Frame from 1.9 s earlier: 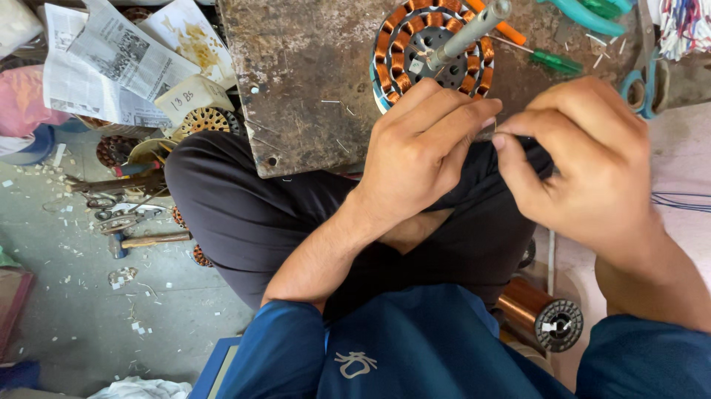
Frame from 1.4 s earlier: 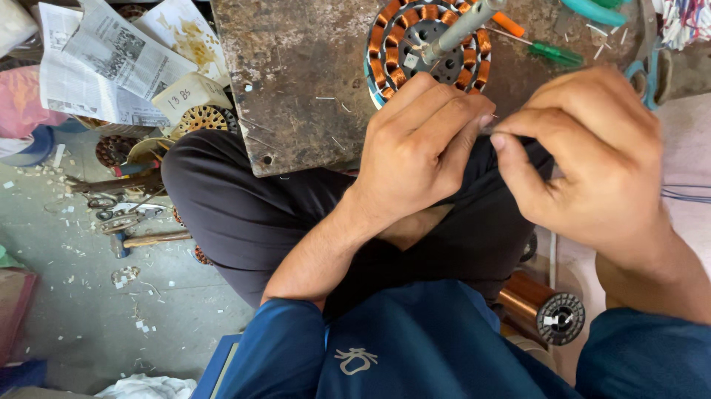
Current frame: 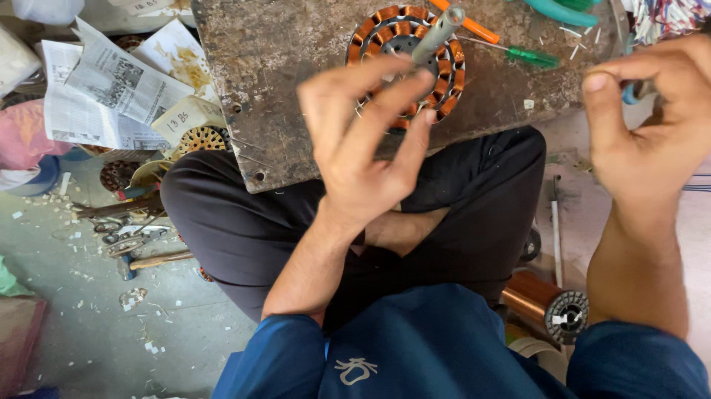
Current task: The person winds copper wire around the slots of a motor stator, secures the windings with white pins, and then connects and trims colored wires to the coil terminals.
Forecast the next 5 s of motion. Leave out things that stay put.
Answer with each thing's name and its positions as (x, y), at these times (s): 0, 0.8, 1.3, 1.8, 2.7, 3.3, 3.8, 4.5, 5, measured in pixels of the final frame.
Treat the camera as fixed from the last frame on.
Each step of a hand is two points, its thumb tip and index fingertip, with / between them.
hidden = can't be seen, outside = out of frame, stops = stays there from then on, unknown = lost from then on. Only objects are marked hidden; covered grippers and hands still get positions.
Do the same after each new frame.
red, blue and black lead wire set: hidden hidden hidden hidden hidden outside outside (491, 182) (464, 247)
left hand: (428, 111)/(417, 73) (432, 105)/(397, 78) (642, 116)/(680, 78) (703, 25)/outside outside unknown
right hand: (595, 96)/(596, 92) (674, 89)/(688, 78) (708, 63)/(707, 38) outside outside outside outside (507, 228)/(512, 210) (497, 233)/(511, 231)

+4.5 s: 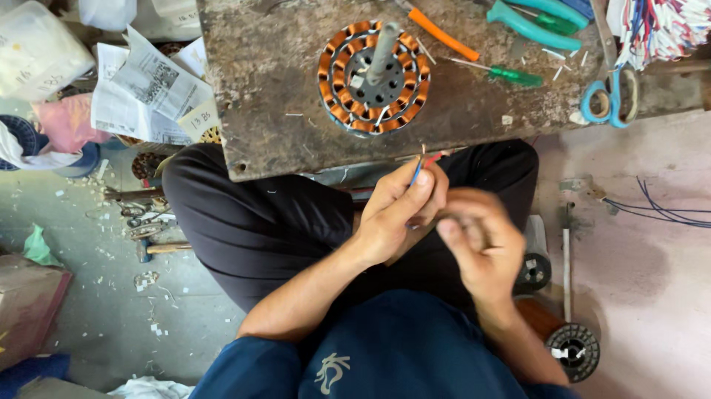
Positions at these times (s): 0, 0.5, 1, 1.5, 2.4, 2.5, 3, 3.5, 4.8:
red, blue and black lead wire set: (420, 170) (387, 229) (373, 222) (352, 205) (370, 205) (365, 204) (371, 209) (345, 105) (337, 100)
left hand: (426, 174)/(441, 198) (411, 226)/(411, 227) (381, 204)/(378, 199) (376, 197)/(377, 200) (390, 203)/(390, 203) (390, 203)/(391, 206) (396, 211)/(392, 208) (364, 97)/(359, 89) (355, 93)/(349, 81)
right hand: (447, 221)/(453, 203) (413, 216)/(421, 213) (403, 198)/(407, 193) (386, 189)/(388, 182) (402, 197)/(398, 188) (403, 205)/(396, 194) (404, 201)/(407, 198) (393, 109)/(391, 101) (382, 75)/(380, 75)

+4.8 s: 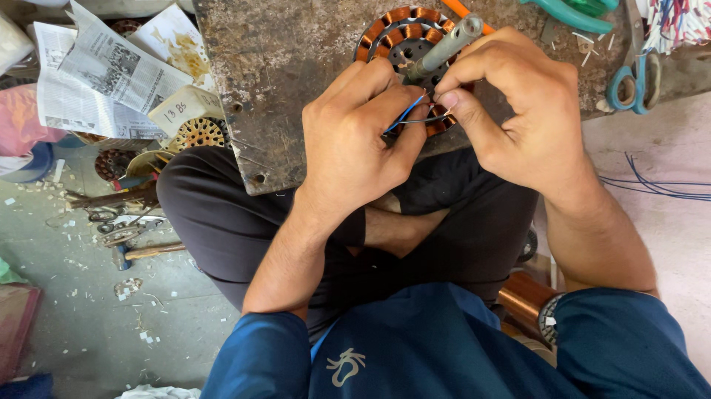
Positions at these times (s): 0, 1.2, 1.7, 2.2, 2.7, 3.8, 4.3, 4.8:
left hand: (421, 110)/(419, 98) (432, 123)/(427, 106) (429, 118)/(421, 100) (423, 121)/(416, 110) (428, 123)/(419, 106) (426, 115)/(416, 98) stops
right hand: (453, 90)/(455, 92) (451, 96)/(455, 93) (455, 122)/(437, 109) (468, 124)/(444, 105) (448, 88)/(454, 80) (452, 112)/(453, 105) (450, 104)/(453, 100) (450, 101)/(454, 95)

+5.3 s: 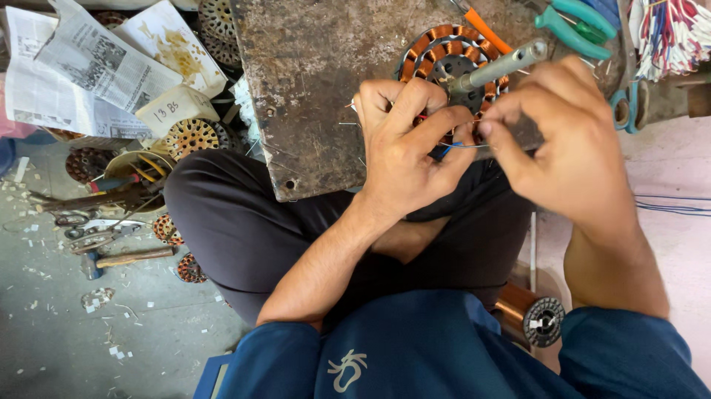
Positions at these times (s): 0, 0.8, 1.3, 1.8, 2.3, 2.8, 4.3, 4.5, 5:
blue-handled scissors: (630, 80) (630, 80) (630, 80) (630, 80) (630, 80) (634, 89) (493, 238) stops
red, blue and black lead wire set: (441, 142) (442, 144) (443, 142) (443, 142) (443, 144) (437, 135) stops
right hand: (488, 122)/(497, 115) (489, 134)/(495, 126) (489, 127)/(495, 120) (487, 124)/(495, 120) (482, 104)/(489, 89) (637, 122)/(650, 117) (569, 274)/(504, 292) (578, 274)/(513, 289) (571, 281)/(522, 293)

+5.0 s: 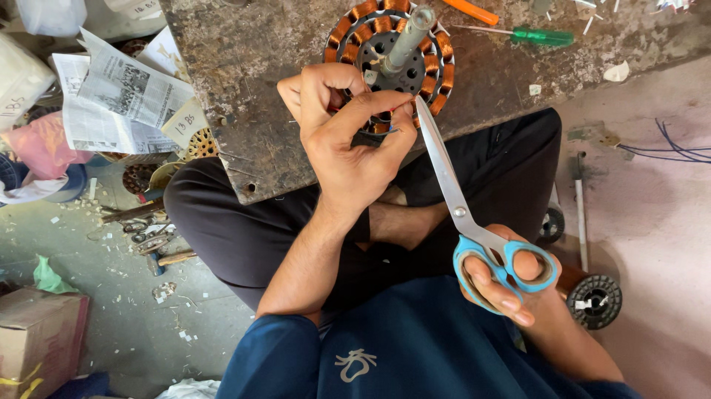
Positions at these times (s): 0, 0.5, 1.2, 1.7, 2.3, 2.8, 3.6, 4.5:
copper-wound motor stator with shaft: (389, 64) (389, 64) (390, 74) (410, 89) (458, 131) (433, 98) stops
blue-handled scissors: (464, 221) (569, 83) (581, 25) stops
red, blue and black lead wire set: (361, 120) (366, 116) (342, 135) (390, 181) (545, 117) (440, 26) (422, 62) (366, 85)
left hand: (407, 110)/(403, 99) (406, 115)/(396, 86) (373, 178)/(327, 71) (376, 189)/(380, 155) (565, 47)/(572, 20) outside outside (437, 174)/(447, 168)
right hand: (548, 262)/(486, 279) (554, 127)/(592, 108) (363, 145)/(458, 39) (413, 149)/(441, 36) (452, 167)/(501, 80) (491, 88)/(507, 61) (500, 71)/(516, 52) (459, 178)/(474, 171)

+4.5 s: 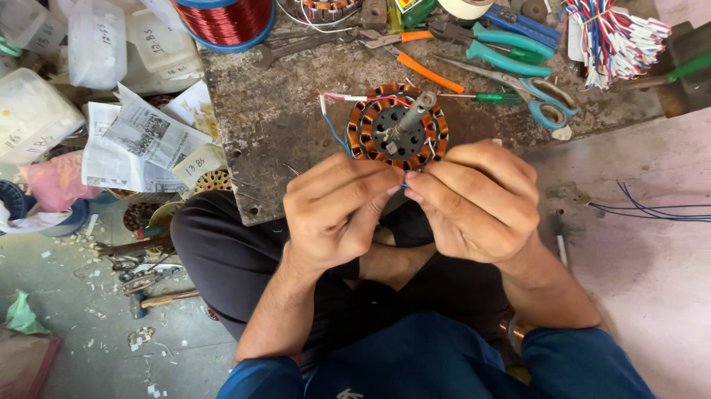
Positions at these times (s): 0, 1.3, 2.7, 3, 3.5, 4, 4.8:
red, blue and black lead wire set: (331, 109) (324, 89) (331, 97) (328, 107) (334, 140) (336, 101) (343, 115)
left hand: (391, 183)/(396, 175) (367, 154)/(360, 146) (364, 155)/(363, 151) (403, 189)/(406, 183) (404, 248)/(405, 246) (376, 128)/(374, 120) (428, 160)/(429, 150)
right hand: (405, 183)/(413, 174) (449, 160)/(456, 157) (433, 160)/(406, 173) (450, 153)/(439, 149) (435, 156)/(421, 143) (465, 136)/(473, 124) (464, 141)/(473, 135)

